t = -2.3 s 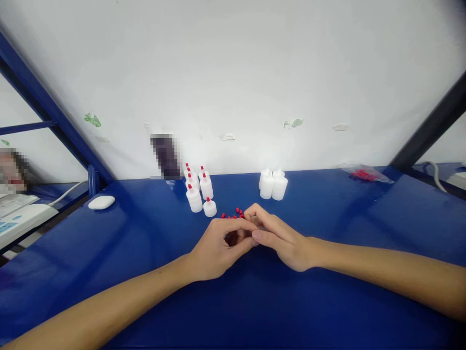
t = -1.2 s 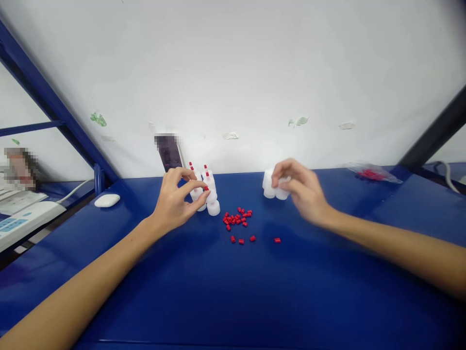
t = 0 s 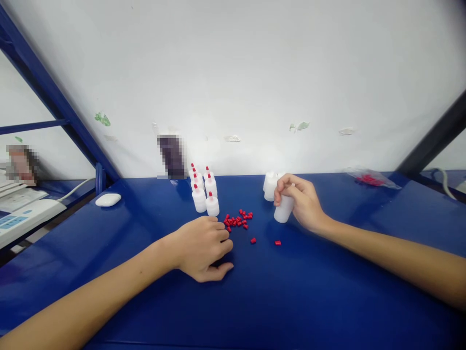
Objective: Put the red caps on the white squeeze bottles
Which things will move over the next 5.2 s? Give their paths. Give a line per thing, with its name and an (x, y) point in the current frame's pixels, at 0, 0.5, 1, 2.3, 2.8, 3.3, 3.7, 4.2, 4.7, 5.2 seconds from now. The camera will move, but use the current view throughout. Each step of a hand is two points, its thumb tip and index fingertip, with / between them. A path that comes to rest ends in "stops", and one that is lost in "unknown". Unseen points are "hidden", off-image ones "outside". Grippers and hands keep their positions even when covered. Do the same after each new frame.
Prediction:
stack of white nozzle lids: (284, 208) (277, 222) (276, 226) (277, 224) (282, 227) (290, 220) (290, 219) (284, 220) (278, 222) (280, 222)
white nozzle lid: hidden hidden hidden hidden hidden (245, 168) (211, 194) stops
small red cap: hidden hidden hidden (276, 202) (258, 177) (242, 155) (207, 185) (210, 189) stops
small red cap: (253, 240) (253, 240) (253, 240) (253, 240) (253, 240) (253, 240) (253, 240) (253, 240) (255, 245) (258, 252)
left hand: (232, 264)/(218, 256) (236, 246)/(216, 249) (269, 178)/(255, 206) (301, 190)/(276, 203) (283, 209)/(270, 220) (251, 164)/(251, 170) (210, 190)/(210, 188) (227, 228)/(236, 226) (252, 250)/(260, 247) (252, 254)/(262, 257)
right hand: (280, 190)/(280, 191) (265, 213)/(269, 220) (261, 213)/(261, 220) (281, 195)/(271, 216) (273, 194)/(270, 218) (272, 198)/(272, 214) (269, 201)/(275, 215) (271, 203)/(271, 216) (275, 198)/(268, 219) (275, 198)/(269, 220)

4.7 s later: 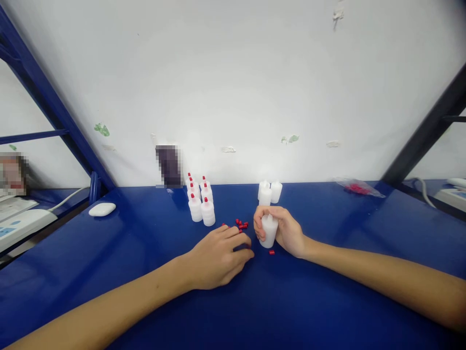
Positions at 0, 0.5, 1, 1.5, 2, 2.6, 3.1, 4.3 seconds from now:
stack of white nozzle lids: (268, 231) (269, 231) (272, 233) (274, 230) (274, 229) (278, 232) (277, 234) (272, 236)
small red cap: (251, 255) (252, 261) (290, 276) (290, 276) (288, 254) (283, 209) hidden (202, 226)
left hand: (246, 260)/(254, 256) (246, 264)/(256, 266) (264, 254)/(269, 255) (278, 279)/(286, 272) (284, 261)/(286, 257) (282, 215)/(278, 213) (286, 221)/(282, 222) (208, 230)/(191, 238)
right hand: (266, 208)/(260, 228) (267, 208)/(262, 229) (270, 209)/(265, 230) (271, 208)/(266, 229) (271, 207)/(266, 229) (278, 204)/(270, 231) (271, 205)/(270, 230) (262, 213)/(264, 232)

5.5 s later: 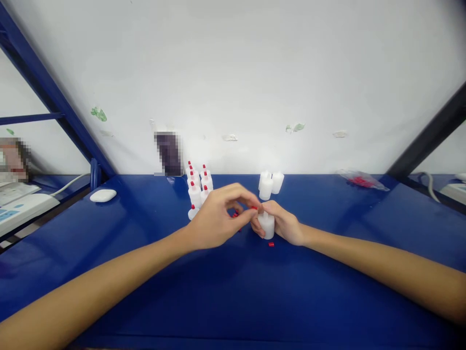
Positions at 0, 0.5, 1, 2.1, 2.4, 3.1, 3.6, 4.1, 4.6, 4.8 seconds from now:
stack of white nozzle lids: (267, 226) (267, 220) (268, 220) (269, 223) (268, 224) (279, 242) (264, 233) (270, 230) (268, 231) (270, 235)
white nozzle lid: hidden hidden hidden (183, 199) (194, 206) stops
small red cap: (255, 207) hidden hidden (177, 195) (191, 199) stops
small red cap: (271, 245) (271, 245) (271, 245) (271, 245) (271, 245) (271, 246) (252, 222) (263, 216) hidden hidden
left hand: (251, 214)/(256, 211) (271, 198)/(278, 196) (270, 205)/(270, 196) (179, 200)/(184, 196) (189, 203)/(192, 200) (191, 213)/(169, 224) (238, 228)/(239, 233) (262, 219)/(268, 217) (266, 220)/(268, 224) (270, 227)/(273, 224)
right hand: (259, 204)/(260, 230) (268, 191)/(262, 221) (264, 195)/(263, 223) (259, 206)/(247, 215) (256, 209)/(247, 220) (276, 251)/(285, 249) (250, 218)/(253, 231) (262, 213)/(263, 227) (257, 204)/(262, 235) (254, 217)/(265, 234)

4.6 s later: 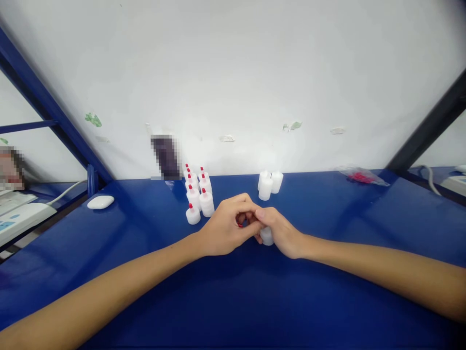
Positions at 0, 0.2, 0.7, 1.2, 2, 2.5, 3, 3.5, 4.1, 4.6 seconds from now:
white nozzle lid: hidden hidden hidden hidden (268, 232) (256, 236) (261, 240) (259, 244) (264, 251) hidden
small red cap: hidden hidden hidden hidden (180, 195) (189, 200) stops
small red cap: hidden hidden hidden hidden hidden hidden hidden (229, 223) (260, 238) hidden
left hand: (265, 224)/(267, 228) (268, 231)/(272, 228) (269, 231)/(271, 230) (272, 229)/(271, 226) (188, 199)/(188, 196) (184, 196)/(187, 192) (214, 232)/(221, 223) (227, 227)/(232, 223) (260, 240)/(265, 240) (262, 250)/(264, 249)
right hand: (255, 208)/(261, 239) (252, 221)/(263, 238) (255, 225)/(260, 238) (255, 223)/(260, 237) (244, 251)/(254, 241) (254, 245)/(244, 250) (262, 251)/(253, 249) (256, 256)/(255, 250) (252, 260)/(261, 259) (249, 247)/(267, 255)

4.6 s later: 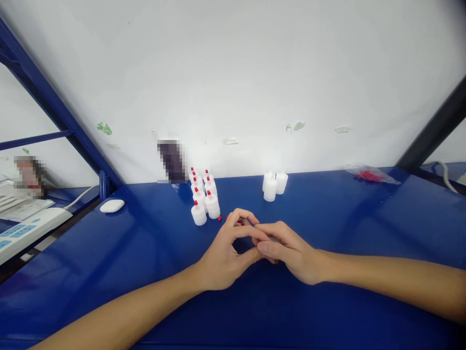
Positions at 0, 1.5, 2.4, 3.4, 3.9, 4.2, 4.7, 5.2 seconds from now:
stack of white nozzle lids: (269, 190) (270, 189) (272, 203) (274, 209) (274, 209) (271, 218) (273, 233) (268, 237)
white nozzle lid: hidden (165, 229) (182, 191) (197, 201) (197, 204) stops
small red cap: hidden (178, 225) (180, 183) (196, 190) (196, 194) (195, 198) stops
left hand: (269, 251)/(270, 249) (193, 193)/(189, 198) (184, 186)/(185, 186) (196, 196)/(193, 201) (196, 196)/(193, 194) (213, 217)/(215, 217) (216, 222)/(216, 224) (252, 206)/(255, 212)
right hand: (256, 247)/(274, 255) (269, 175)/(270, 172) (271, 193)/(270, 194) (271, 198)/(271, 198) (271, 198)/(271, 198) (272, 211)/(271, 210) (274, 230)/(268, 233) (266, 229)/(261, 233)

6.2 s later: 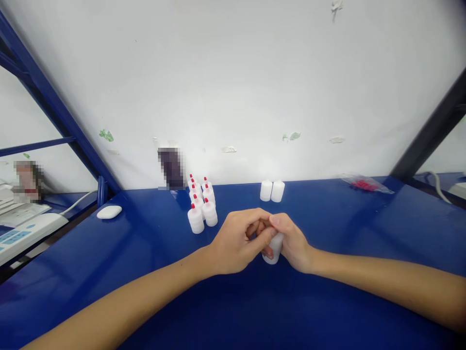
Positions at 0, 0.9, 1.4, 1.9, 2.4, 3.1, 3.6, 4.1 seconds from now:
small red cap: (226, 240) (226, 240) (240, 232) (262, 220) (233, 216) (203, 211) (206, 217) hidden
left hand: (275, 230)/(275, 232) (211, 226)/(211, 216) (228, 245)/(229, 245) (271, 225)/(263, 221) (279, 235)/(273, 236) (204, 214)/(203, 213) (208, 219)/(209, 218) (226, 228)/(223, 224)
right hand: (269, 215)/(269, 254) (266, 234)/(264, 248) (257, 217)/(256, 247) (264, 211)/(258, 248) (263, 221)/(267, 253) (255, 230)/(257, 252) (254, 231)/(258, 254) (258, 226)/(251, 244)

